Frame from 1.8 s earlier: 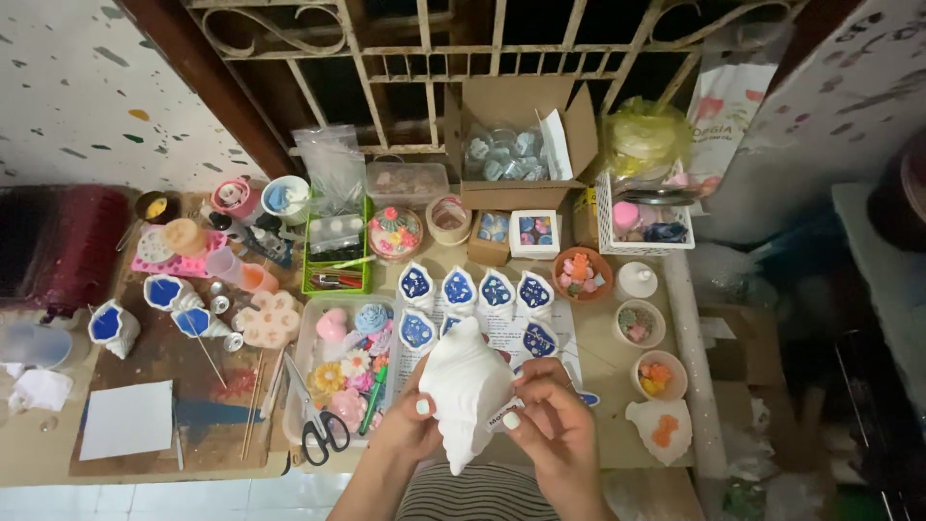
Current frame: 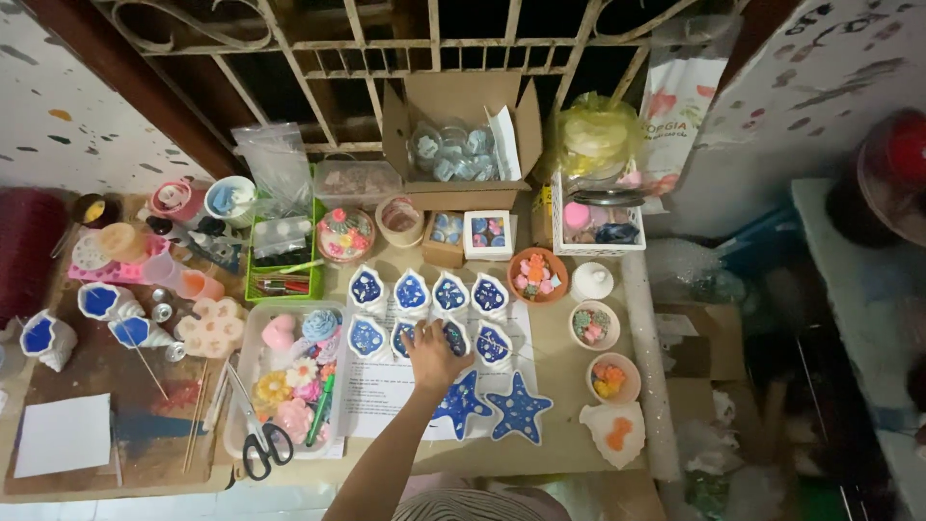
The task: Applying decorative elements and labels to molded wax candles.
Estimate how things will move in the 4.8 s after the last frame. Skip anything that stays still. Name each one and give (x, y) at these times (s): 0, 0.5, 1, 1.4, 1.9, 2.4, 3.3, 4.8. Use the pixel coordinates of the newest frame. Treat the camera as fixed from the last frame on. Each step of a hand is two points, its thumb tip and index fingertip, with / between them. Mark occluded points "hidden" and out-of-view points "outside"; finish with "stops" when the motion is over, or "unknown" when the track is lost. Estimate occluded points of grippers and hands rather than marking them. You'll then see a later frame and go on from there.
left hand: (472, 357)/(441, 323) (473, 349)/(435, 321) (470, 350)/(431, 313) (475, 352)/(481, 336) (475, 348)/(482, 336) (476, 344)/(474, 336) stops

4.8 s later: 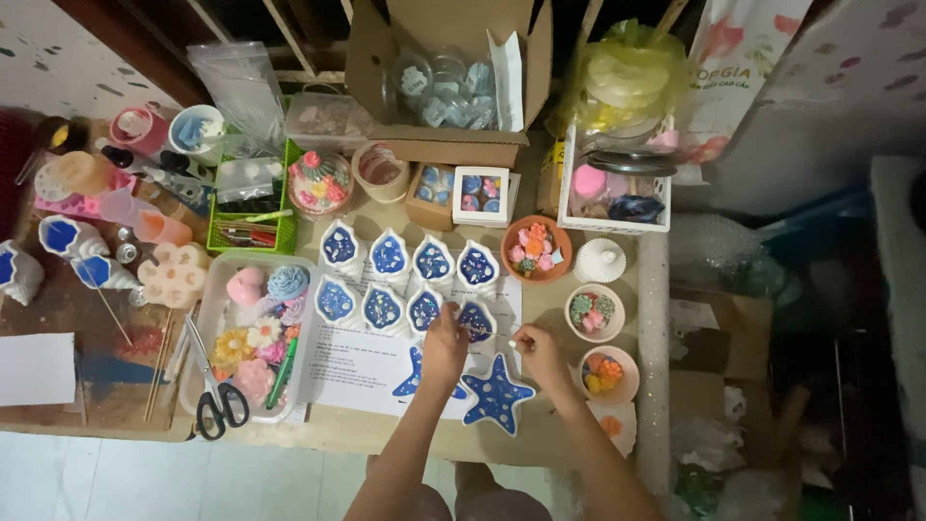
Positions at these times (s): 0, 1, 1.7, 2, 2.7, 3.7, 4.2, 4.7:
left hand: (460, 330)/(457, 310) (469, 340)/(457, 327) (468, 342)/(452, 334) (468, 340)/(451, 336) (470, 352)/(461, 347) unknown
right hand: (518, 341)/(517, 338) (519, 341)/(517, 335) (521, 342)/(520, 334) (520, 341)/(519, 336) (508, 345)/(511, 326) (491, 468)/(485, 456) (428, 422)/(424, 408) (186, 356)/(191, 352)

